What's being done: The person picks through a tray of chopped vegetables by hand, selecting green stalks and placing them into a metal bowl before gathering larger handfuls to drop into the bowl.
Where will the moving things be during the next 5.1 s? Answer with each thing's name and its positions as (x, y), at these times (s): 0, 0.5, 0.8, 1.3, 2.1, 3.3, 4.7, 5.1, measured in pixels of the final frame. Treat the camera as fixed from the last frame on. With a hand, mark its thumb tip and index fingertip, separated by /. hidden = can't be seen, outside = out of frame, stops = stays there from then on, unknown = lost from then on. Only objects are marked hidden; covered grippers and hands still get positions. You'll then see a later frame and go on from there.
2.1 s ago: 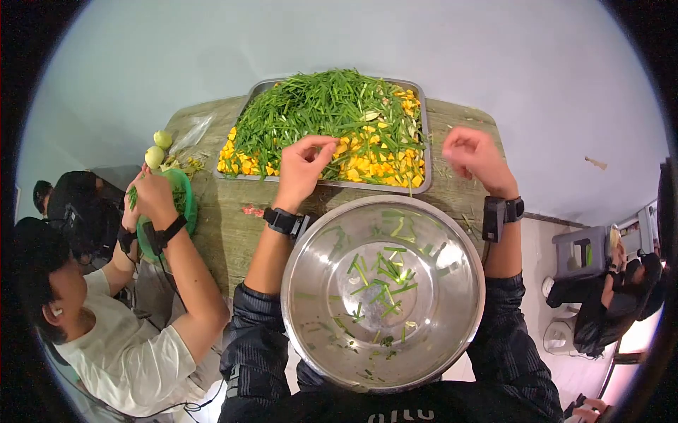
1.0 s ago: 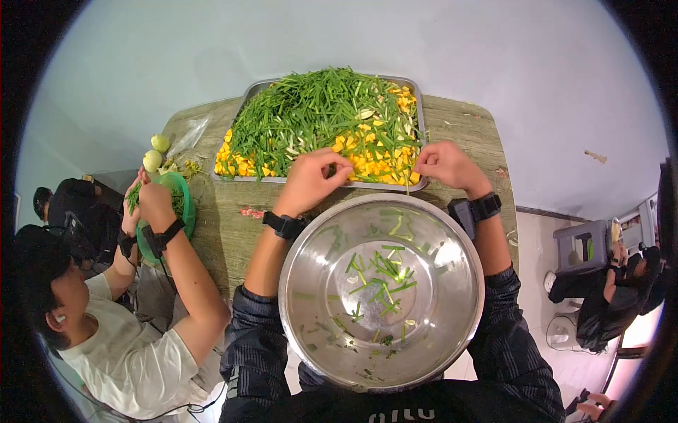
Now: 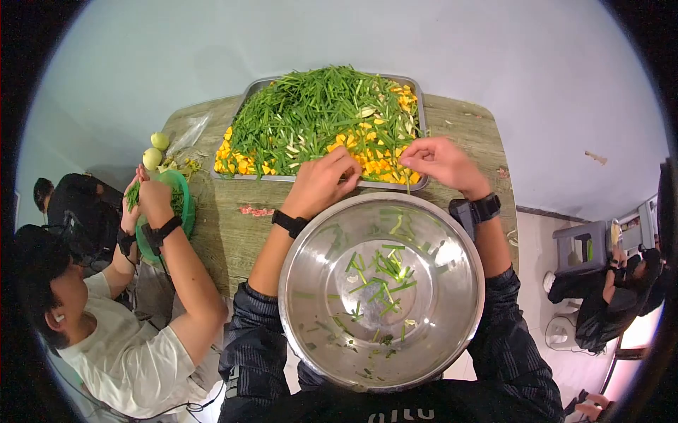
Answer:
left hand: (356, 178)/(353, 175) (367, 191)/(362, 181) (366, 189)/(361, 181) (366, 190)/(363, 180) (366, 184)/(366, 177) (366, 185)/(364, 179) (354, 165)/(354, 160) (357, 167)/(356, 162)
right hand: (405, 161)/(404, 165) (396, 177)/(393, 181) (392, 182)/(382, 180) (389, 188)/(381, 183) (388, 189)/(381, 184) (388, 188)/(380, 182) (433, 190)/(424, 191) (391, 170)/(385, 169)

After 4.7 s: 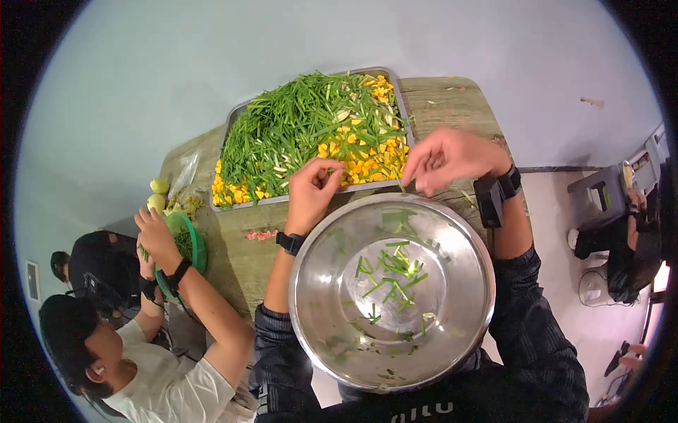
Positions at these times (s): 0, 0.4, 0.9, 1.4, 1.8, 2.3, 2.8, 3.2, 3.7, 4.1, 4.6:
thin pale green stalk: hidden hidden hidden (400, 182) (400, 182) (402, 182) (415, 168) hidden hidden hidden hidden
right hand: (417, 184)/(410, 186) (375, 170)/(370, 169) (368, 175)/(369, 175) (405, 142)/(402, 145) (401, 155)/(398, 156) (397, 177)/(411, 175) (407, 161)/(411, 165) (397, 148)/(398, 150) (395, 165)/(396, 159) (397, 157)/(398, 156) (394, 156)/(391, 156)

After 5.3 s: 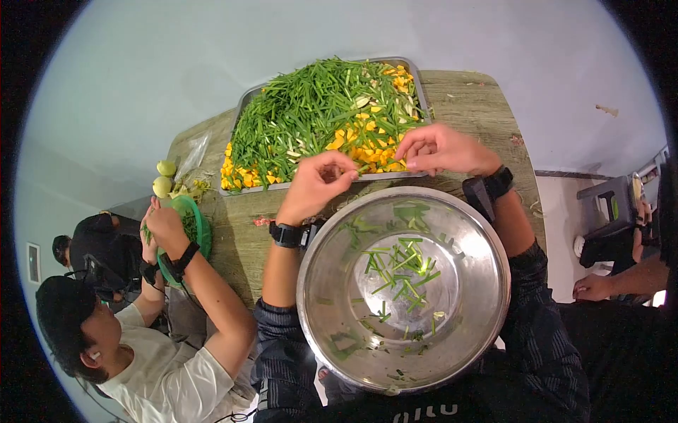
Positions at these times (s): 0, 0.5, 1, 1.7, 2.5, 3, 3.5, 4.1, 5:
short green stalk piece: hidden hidden hidden hidden hidden (328, 159) (330, 165) (343, 161) hidden
left hand: (354, 174)/(352, 172) (368, 172)/(365, 171) (353, 160)/(352, 158) (336, 188)/(346, 185) (332, 160)/(326, 149) (331, 161)/(328, 154) (330, 170)/(325, 165) (332, 165)/(331, 158) (329, 161)/(328, 156)
right hand: (410, 163)/(402, 163) (399, 179)/(376, 168) (427, 134)/(402, 126) (423, 139)/(406, 143) (402, 156)/(409, 152) (416, 139)/(415, 141) (415, 145)/(409, 149) (411, 147)/(405, 151) (412, 140)/(410, 148)

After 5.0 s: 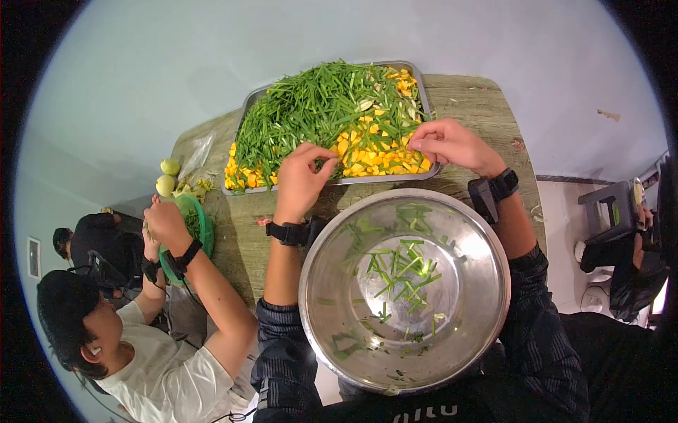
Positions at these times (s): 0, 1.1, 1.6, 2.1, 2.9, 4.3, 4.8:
left hand: (332, 163)/(332, 158) (340, 165)/(332, 165) (341, 164)/(335, 164) (343, 165)/(336, 165) (336, 162)/(334, 161) (342, 165)/(342, 165) (313, 126)/(308, 128)
right hand: (415, 143)/(412, 151) (413, 145)/(413, 153) (411, 147)/(411, 155) (395, 148)/(397, 147) (396, 142)/(403, 143) (399, 151)/(404, 149) (420, 122)/(424, 125)

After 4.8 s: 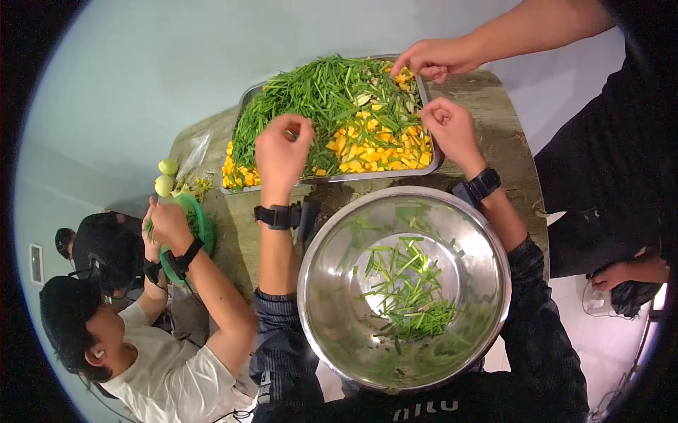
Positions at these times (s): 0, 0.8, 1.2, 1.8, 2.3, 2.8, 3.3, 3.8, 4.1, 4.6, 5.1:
bunch of chopped green stalks: hidden (300, 98) (292, 104) (292, 89) (287, 86) (290, 73) (383, 278) (412, 312) stops
bunch of chopped green stalks: hidden hidden hidden hidden hidden hidden hidden hidden hidden (302, 109) (281, 93)
left hand: (309, 123)/(303, 125) (312, 107)/(302, 88) (297, 107)/(293, 93) (289, 100)/(285, 89) (283, 101)/(278, 94) (279, 94)/(275, 82) (327, 241)/(356, 215) (329, 137)/(330, 134) (304, 105)/(298, 103) (307, 112)/(304, 101) (283, 94)/(282, 87)
right hand: (419, 117)/(422, 119) (434, 119)/(436, 124) stops

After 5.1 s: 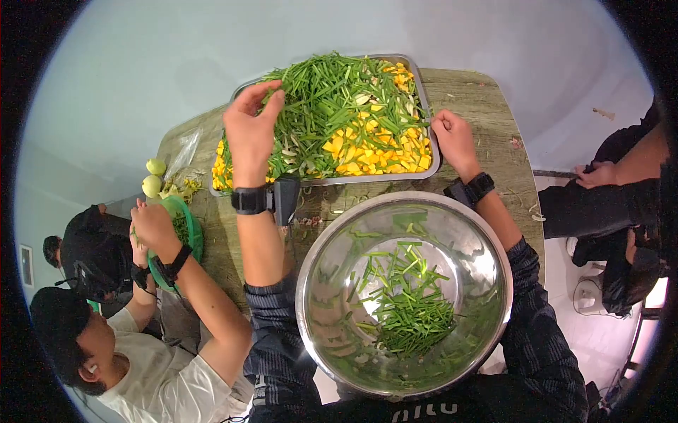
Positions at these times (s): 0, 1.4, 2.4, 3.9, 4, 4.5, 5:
bunch of chopped green stalks: (275, 91) (412, 309) (412, 309) hidden hidden hidden hidden
bunch of chopped green stalks: hidden (318, 108) (277, 102) (411, 313) stops
bunch of chopped green stalks: hidden hidden hidden (314, 123) (314, 124) (314, 121) (293, 105)
left hand: (280, 92)/(279, 84) (324, 115)/(322, 99) (287, 101)/(288, 91) (315, 137)/(315, 110) (315, 137)/(316, 114) (314, 130)/(314, 113) (308, 110)/(303, 94)

